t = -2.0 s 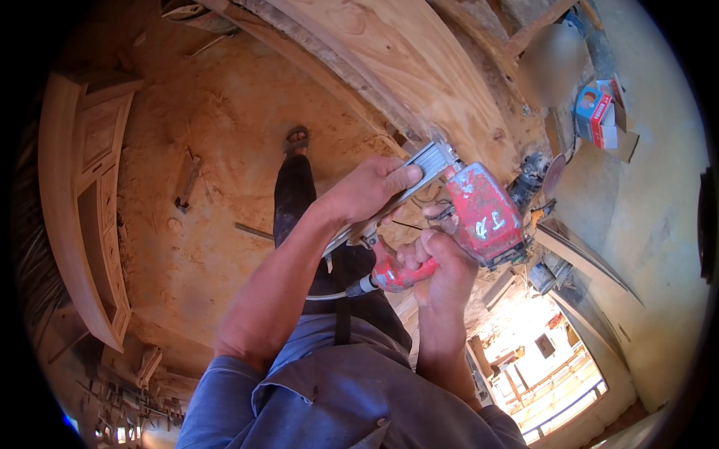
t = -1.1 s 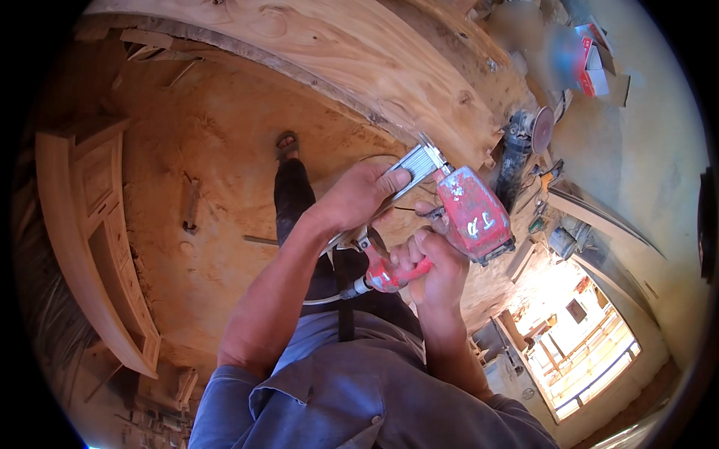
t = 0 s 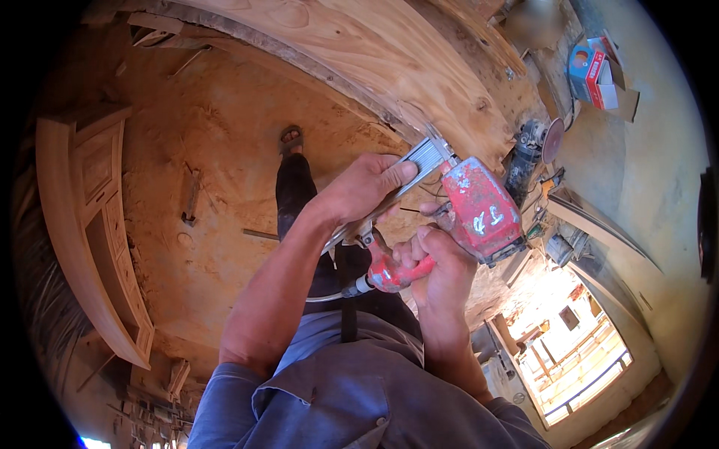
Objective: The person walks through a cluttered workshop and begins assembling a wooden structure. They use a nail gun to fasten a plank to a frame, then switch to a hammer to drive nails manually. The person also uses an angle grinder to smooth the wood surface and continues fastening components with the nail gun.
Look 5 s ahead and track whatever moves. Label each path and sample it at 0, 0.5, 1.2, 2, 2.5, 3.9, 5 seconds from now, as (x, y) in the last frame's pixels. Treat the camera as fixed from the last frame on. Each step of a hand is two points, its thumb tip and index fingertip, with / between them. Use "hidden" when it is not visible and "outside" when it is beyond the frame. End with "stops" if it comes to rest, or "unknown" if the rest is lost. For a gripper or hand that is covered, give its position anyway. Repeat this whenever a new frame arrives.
red pneumatic nail gun: (453, 216) (453, 216) (455, 215) (443, 254) (440, 264) (480, 292) (391, 252)
left hand: (417, 164)/(405, 194) (419, 166)/(404, 195) (418, 165)/(405, 194) (432, 206)/(403, 219) (395, 175)/(420, 128) (322, 356)/(344, 307) (363, 318)/(360, 304)
right hand: (426, 230)/(425, 203) (429, 232)/(426, 203) (427, 232)/(427, 201) (437, 271)/(423, 240) (444, 275)/(435, 253) (492, 300)/(477, 278) (395, 230)/(384, 220)

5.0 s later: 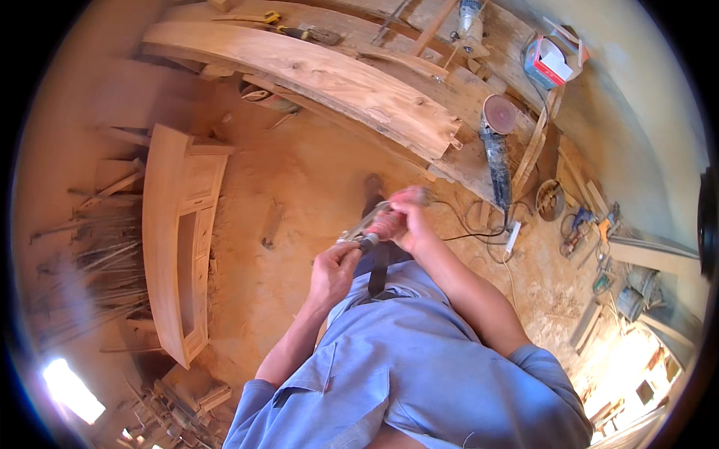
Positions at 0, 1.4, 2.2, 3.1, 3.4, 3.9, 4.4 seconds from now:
red pneumatic nail gun: (388, 216) (317, 239) hidden hidden hidden hidden (334, 249)
long notched wooden plank: (320, 75) (308, 70) (317, 74) (328, 93) (329, 90) (329, 97) (323, 92)
left hand: (357, 253)/(359, 248) (295, 219)/(293, 219) (251, 59)/(257, 63) (240, 61)/(242, 69) (240, 54)/(239, 63) (227, 44)/(231, 52) (233, 49)/(234, 55)
right hand: (394, 205)/(391, 204) (454, 147)/(448, 151) (447, 188)/(444, 181) (463, 158)/(451, 162) (461, 134)/(451, 152) (469, 142)/(456, 152) (487, 167)/(474, 173)

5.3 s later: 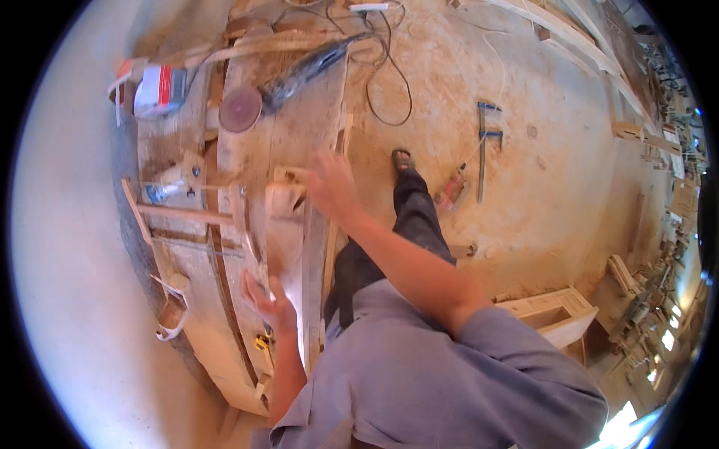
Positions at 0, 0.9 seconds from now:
long notched wooden plank: (285, 253) (280, 231)
left hand: (272, 279)/(247, 271) (262, 200)/(254, 198)
right hand: (311, 172)/(312, 157) (477, 145)/(476, 144)

